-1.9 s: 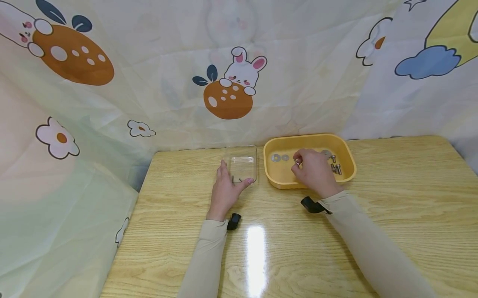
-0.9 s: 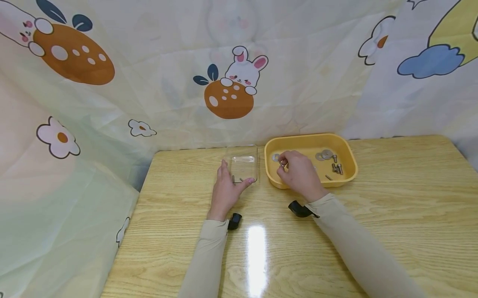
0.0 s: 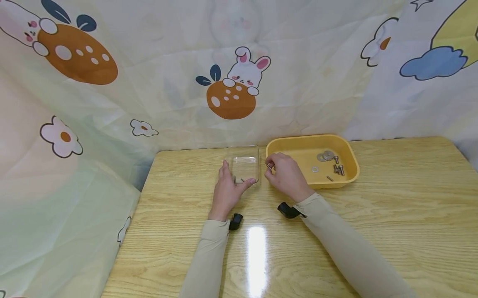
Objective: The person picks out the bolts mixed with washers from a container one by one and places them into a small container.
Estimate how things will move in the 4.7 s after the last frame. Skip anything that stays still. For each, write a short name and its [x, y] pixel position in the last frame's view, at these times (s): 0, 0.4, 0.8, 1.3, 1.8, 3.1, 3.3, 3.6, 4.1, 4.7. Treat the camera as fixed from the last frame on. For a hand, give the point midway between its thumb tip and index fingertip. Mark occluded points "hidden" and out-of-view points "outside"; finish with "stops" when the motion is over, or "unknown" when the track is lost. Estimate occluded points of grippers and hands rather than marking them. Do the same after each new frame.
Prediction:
short metal bolt: [270, 165] [265, 166] [260, 166] [254, 167] [254, 168] [254, 170] [235, 180] stops
right hand: [270, 167] [265, 167] [260, 167] [254, 169] [254, 171] [254, 172] [254, 172] [254, 171] [259, 171] [273, 168]

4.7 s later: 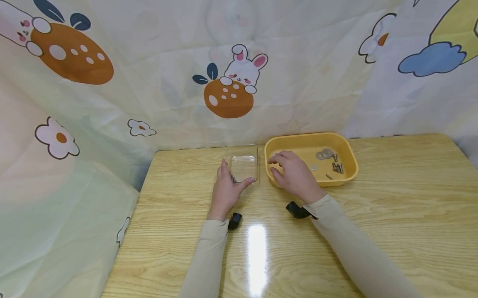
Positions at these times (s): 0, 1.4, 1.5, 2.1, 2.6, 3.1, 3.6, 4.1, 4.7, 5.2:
right hand: [272, 167] [313, 165] [316, 165] [326, 165] [331, 172] [336, 171] [337, 167] [337, 166] [337, 166] [336, 171]

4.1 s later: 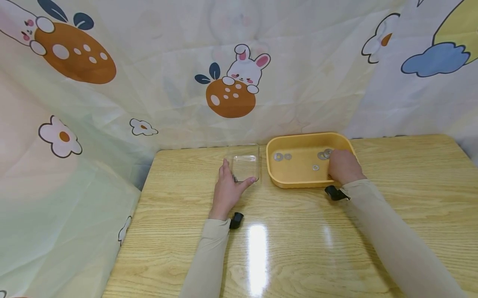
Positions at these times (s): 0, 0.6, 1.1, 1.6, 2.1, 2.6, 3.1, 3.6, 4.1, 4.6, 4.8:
thick silver bolt: hidden hidden hidden hidden [321, 162] [311, 162] [303, 163] [296, 165] [288, 165] [279, 165] [275, 165]
right hand: [339, 166] [339, 167] [338, 172] [336, 174] [320, 166] [313, 164] [305, 163] [298, 165] [290, 164] [279, 165] [276, 165]

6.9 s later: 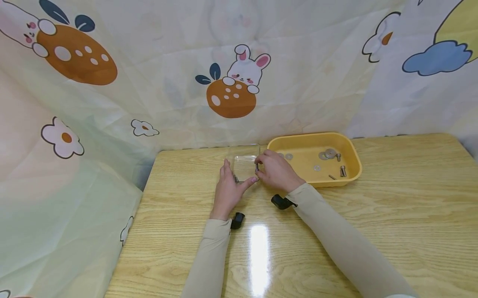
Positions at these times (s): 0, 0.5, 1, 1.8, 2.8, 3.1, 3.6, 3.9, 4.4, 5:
thick silver bolt: [257, 167] [257, 167] [241, 178] stops
right hand: [257, 168] [258, 169] [258, 170] [275, 169] [306, 166] [314, 166] [321, 166] [324, 168] [329, 174] [334, 175]

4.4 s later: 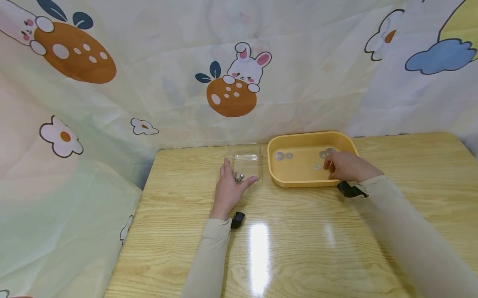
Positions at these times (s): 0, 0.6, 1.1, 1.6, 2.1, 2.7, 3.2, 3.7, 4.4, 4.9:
small thin bolt: hidden hidden hidden hidden hidden [320, 161] [315, 161] [307, 163] [291, 165] [278, 167]
right hand: [330, 174] [335, 174] [334, 175] [334, 169] [328, 163] [323, 163] [318, 165] [310, 165] [293, 168] [279, 170]

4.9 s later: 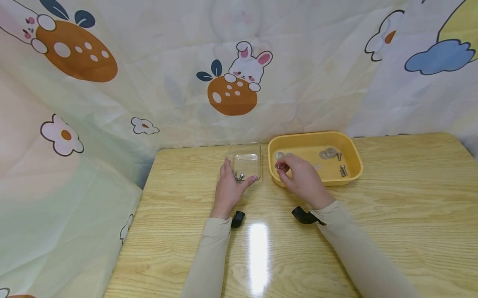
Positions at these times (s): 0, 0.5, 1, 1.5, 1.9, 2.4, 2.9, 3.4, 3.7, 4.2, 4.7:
small thin bolt: [278, 166] [268, 167] [260, 167] [255, 167] [252, 169] [252, 169] [239, 179] stops
right hand: [280, 170] [269, 170] [261, 170] [255, 171] [253, 171] [253, 170] [254, 170] [253, 170] [254, 170] [261, 169] [270, 169]

